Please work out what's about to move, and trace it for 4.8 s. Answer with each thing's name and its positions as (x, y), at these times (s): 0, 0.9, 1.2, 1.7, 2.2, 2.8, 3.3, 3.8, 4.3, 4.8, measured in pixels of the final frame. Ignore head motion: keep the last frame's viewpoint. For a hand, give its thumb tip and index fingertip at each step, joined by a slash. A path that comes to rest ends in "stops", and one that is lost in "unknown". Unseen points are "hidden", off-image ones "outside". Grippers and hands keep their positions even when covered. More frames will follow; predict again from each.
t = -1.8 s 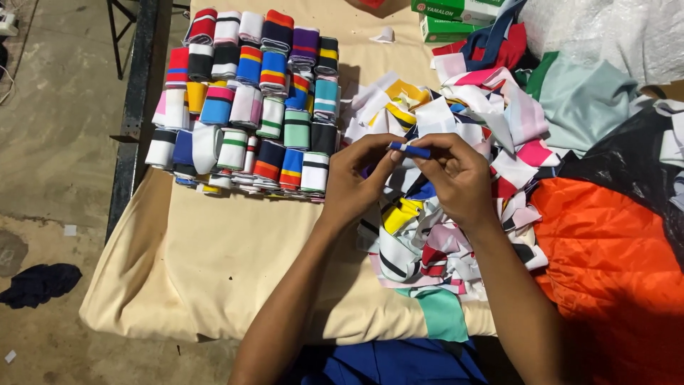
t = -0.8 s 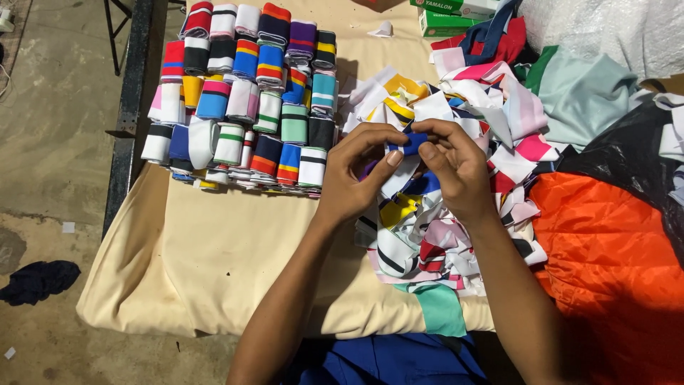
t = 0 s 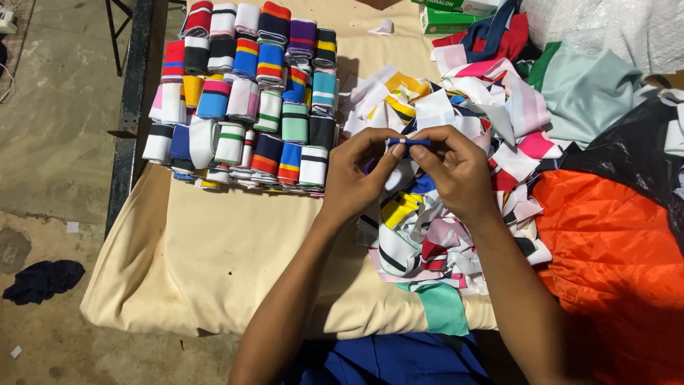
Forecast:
blue fabric strip with white stripes: (408, 142) (406, 149) (410, 142) (410, 146) (410, 155) (410, 150) (407, 151) (408, 157) (409, 151) (415, 140)
left hand: (403, 145)/(406, 133) (400, 141)/(405, 134) (403, 140)/(403, 126) (406, 144)/(408, 135) (406, 141)/(403, 149) (406, 145)/(405, 143) (406, 149)/(407, 139) (404, 151)/(402, 145) (408, 149)/(406, 141) (408, 148)/(403, 139)
right hand: (417, 145)/(413, 137) (416, 144)/(414, 136) (414, 146)/(413, 140) (416, 146)/(415, 142) (419, 145)/(414, 152) (407, 158)/(420, 146) (413, 153)/(418, 145) (415, 150)/(415, 146) (417, 151)/(417, 143) (423, 146)/(419, 140)

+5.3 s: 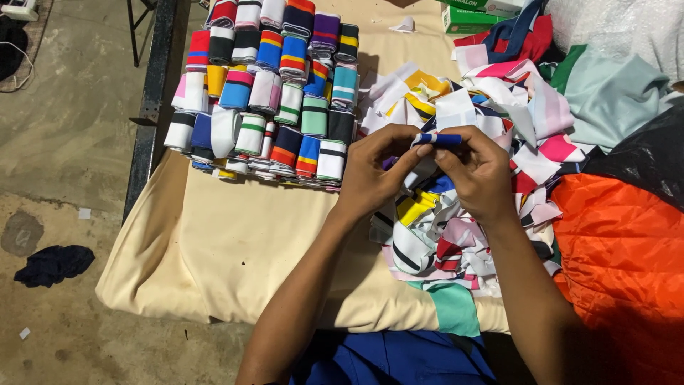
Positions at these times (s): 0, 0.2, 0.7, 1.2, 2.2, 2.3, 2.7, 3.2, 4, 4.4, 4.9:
blue fabric strip with white stripes: (438, 140) (437, 141) (427, 159) (431, 138) (424, 149) (423, 151) (432, 137) (430, 136) (430, 135) (427, 132) (433, 142)
left hand: (425, 147)/(425, 132) (422, 147)/(424, 132) (403, 143)/(419, 142) (426, 146)/(423, 120) (409, 141)/(421, 128) (404, 142)/(420, 132) (419, 143)/(425, 126) (419, 147)/(419, 132) (415, 141)/(419, 126) (415, 137)/(418, 122) (418, 145)/(423, 127)
right hand: (437, 148)/(437, 140) (438, 151)/(438, 140) (443, 153)/(436, 148) (433, 146)/(431, 141) (441, 151)/(440, 142) (442, 149)/(440, 141) (439, 147)/(436, 120) (435, 148)/(439, 136) (440, 142)/(435, 135) (433, 145)/(432, 136) (434, 147)/(438, 133)

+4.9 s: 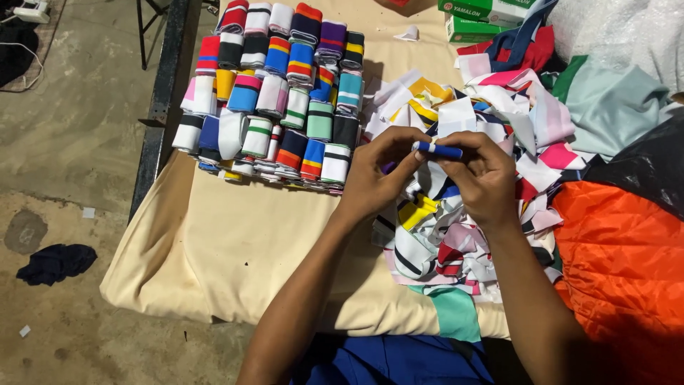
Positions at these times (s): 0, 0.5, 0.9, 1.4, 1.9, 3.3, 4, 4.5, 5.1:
blue fabric strip with white stripes: (438, 151) (435, 158) (434, 143) (437, 143) (435, 144) (442, 149) (496, 127) (507, 125) (509, 120)
left hand: (423, 154)/(429, 136) (423, 151)/(428, 138) (423, 147)/(413, 115) (424, 151)/(420, 135) (422, 148)/(420, 138) (431, 153)/(431, 131) (459, 197)/(437, 210) (444, 183)/(433, 193) (444, 263)/(479, 228)
right hand: (439, 155)/(443, 142) (463, 154)/(439, 149) (441, 150)/(435, 131) (442, 148)/(438, 139) (437, 152)/(436, 146) (448, 152)/(444, 145) (511, 133)/(512, 120) (517, 131)/(519, 120) (524, 127)/(522, 119)

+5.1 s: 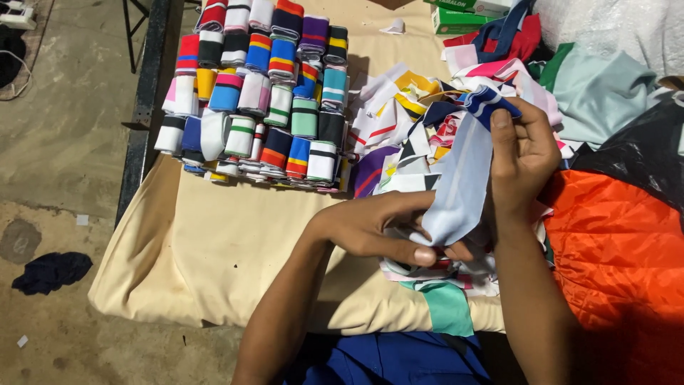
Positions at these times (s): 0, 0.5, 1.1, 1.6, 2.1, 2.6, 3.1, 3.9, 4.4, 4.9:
blue fabric strip with white stripes: (488, 107) (479, 107) (451, 122) (433, 143) (427, 134) (419, 143) (415, 150) (402, 150) (411, 142) (409, 147)
left hand: (427, 254)/(462, 217) (459, 248)/(418, 252) (419, 200)/(406, 204) (466, 150)/(431, 90) (411, 143)/(414, 127) (404, 147)/(407, 131) (405, 149)/(407, 133) (411, 154)/(402, 139) (403, 148)/(405, 134) (396, 141)/(403, 129)
right hand: (506, 114)/(504, 106) (490, 115)/(491, 106) (463, 125)/(461, 116) (441, 143)/(432, 137) (433, 143)/(430, 130) (427, 150)/(423, 136) (432, 150)/(422, 133) (414, 152)/(411, 145) (422, 148)/(419, 137) (422, 147)/(420, 134)

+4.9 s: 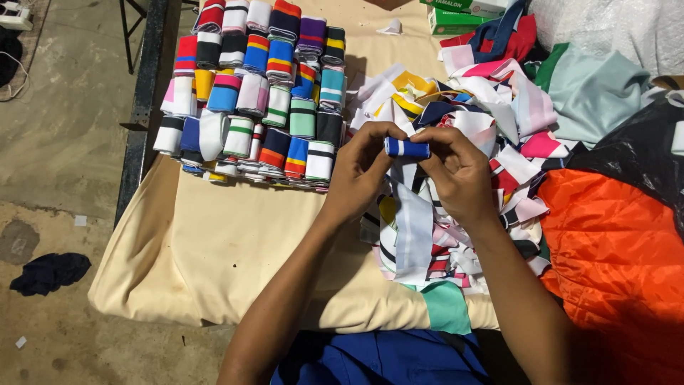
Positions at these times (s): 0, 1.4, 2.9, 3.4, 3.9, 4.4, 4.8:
left hand: (394, 143)/(402, 131) (405, 143)/(407, 135) (407, 147)/(399, 120) (412, 153)/(393, 103) (398, 142)/(404, 128) (397, 137)/(394, 117) (400, 142)/(400, 129)

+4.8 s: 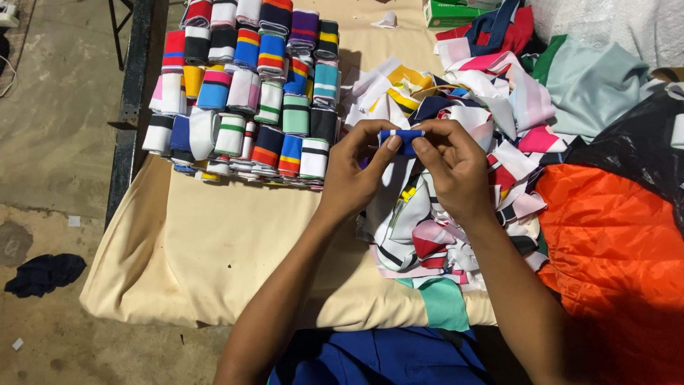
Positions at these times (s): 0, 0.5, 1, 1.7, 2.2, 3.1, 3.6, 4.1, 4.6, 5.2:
blue fabric strip with white stripes: (402, 140) (406, 133) (401, 138) (402, 132) (410, 134) (407, 140) (410, 134) (402, 136) (413, 130) (410, 138)
left hand: (396, 139)/(396, 126) (396, 142)/(398, 127) (368, 126)/(384, 106) (396, 135)/(390, 114) (403, 144)/(399, 120) (393, 136)/(391, 107) (398, 139)/(400, 123) (395, 133)/(398, 120) (396, 142)/(403, 122) (400, 143)/(404, 122)
right hand: (421, 142)/(417, 130) (416, 143)/(415, 130) (427, 145)/(418, 127) (405, 152)/(420, 100) (424, 141)/(416, 126) (437, 150)/(416, 128) (422, 142)/(417, 131) (414, 147)/(411, 137) (425, 141)/(418, 123) (427, 148)/(421, 125)

